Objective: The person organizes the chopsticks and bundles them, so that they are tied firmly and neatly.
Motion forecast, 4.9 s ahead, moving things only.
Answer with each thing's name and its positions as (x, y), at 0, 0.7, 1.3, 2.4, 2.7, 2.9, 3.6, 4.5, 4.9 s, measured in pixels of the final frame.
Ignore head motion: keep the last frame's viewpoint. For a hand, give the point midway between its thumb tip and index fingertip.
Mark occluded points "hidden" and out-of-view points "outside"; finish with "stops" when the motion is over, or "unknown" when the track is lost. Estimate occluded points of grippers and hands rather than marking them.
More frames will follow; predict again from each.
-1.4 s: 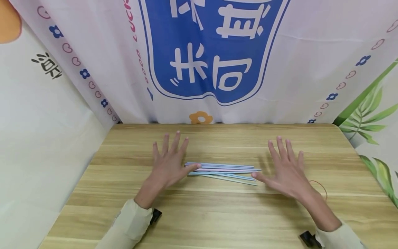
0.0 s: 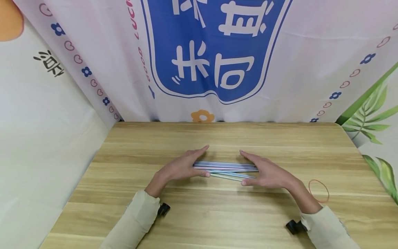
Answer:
bunch of pastel chopsticks: (224, 169) (225, 172) (225, 176) (226, 176) (226, 176) (226, 176) (226, 178) (227, 175) (227, 171)
left hand: (204, 159) (200, 169) (201, 171) (200, 174) (201, 174) (201, 174) (201, 177) (205, 176) (203, 173)
right hand: (235, 166) (240, 173) (239, 175) (240, 175) (240, 176) (240, 176) (239, 179) (239, 182) (237, 176)

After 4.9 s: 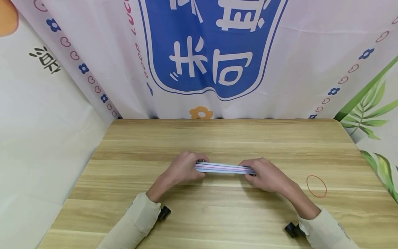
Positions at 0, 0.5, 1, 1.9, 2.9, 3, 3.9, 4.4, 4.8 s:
left hand: (201, 170) (200, 160) (201, 160) (203, 161) stops
right hand: (235, 172) (234, 166) (235, 164) (232, 163) (232, 163) (232, 164) (231, 167) (235, 165) (240, 159)

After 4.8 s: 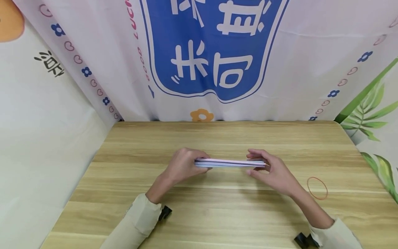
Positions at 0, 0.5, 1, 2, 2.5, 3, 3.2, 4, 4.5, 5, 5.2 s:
right hand: (241, 161) (240, 160) (241, 159) (247, 154) (250, 155) (248, 157) (248, 158) (277, 168) (298, 176) (305, 178) (304, 178)

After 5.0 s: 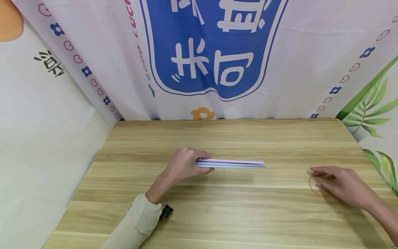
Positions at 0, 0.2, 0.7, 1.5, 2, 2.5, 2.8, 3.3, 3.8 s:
bunch of pastel chopsticks: (230, 163) (230, 164) (232, 165) (233, 167) (235, 168) (235, 167) (235, 164) (234, 157) (233, 154)
red rubber band: (318, 186) (318, 187) (318, 188) (290, 175) (273, 165) (265, 165) (262, 162) stops
right hand: (307, 176) (306, 175) (304, 178) (282, 164) (265, 155) (258, 158) (259, 162) (257, 164) (256, 162)

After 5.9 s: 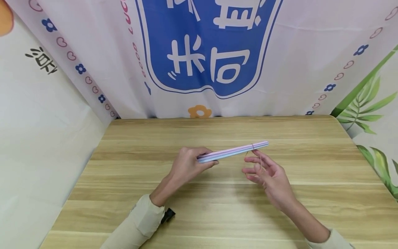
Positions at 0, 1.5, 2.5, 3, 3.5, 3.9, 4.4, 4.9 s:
bunch of pastel chopsticks: (233, 151) (231, 158) (230, 159) (230, 156) (227, 148) (222, 143) (221, 142) (225, 145)
red rubber band: (257, 159) (260, 161) (256, 157) (256, 157) (253, 149) (248, 149) (250, 149) (254, 150)
left hand: (210, 160) (206, 164) (203, 162) (204, 160) (203, 154) stops
right hand: (247, 156) (254, 157) (248, 158) (246, 155) (247, 155) (239, 166) (248, 151) (243, 152)

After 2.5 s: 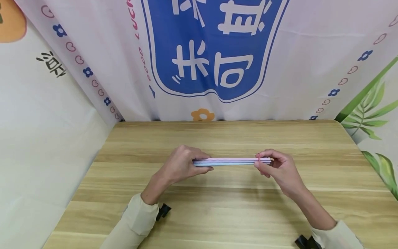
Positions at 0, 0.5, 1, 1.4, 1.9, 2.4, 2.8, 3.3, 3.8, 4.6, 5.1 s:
bunch of pastel chopsticks: (233, 162) (233, 159) (230, 151) (225, 146) (224, 145) (228, 148) (227, 153) (227, 158) (225, 158) (229, 158) (231, 163)
red rubber band: (259, 160) (259, 161) (256, 152) (251, 152) (253, 152) (257, 154) (257, 155) (257, 159) (254, 158) (250, 158) (249, 163)
left hand: (206, 165) (207, 163) (206, 157) (203, 154) (202, 154) (205, 154) (204, 158) (202, 161) (200, 162) (202, 162) (206, 167)
right hand: (251, 162) (249, 158) (250, 159) (242, 170) (251, 154) (246, 155) (253, 151) (251, 155) (248, 158) (249, 159) (243, 163)

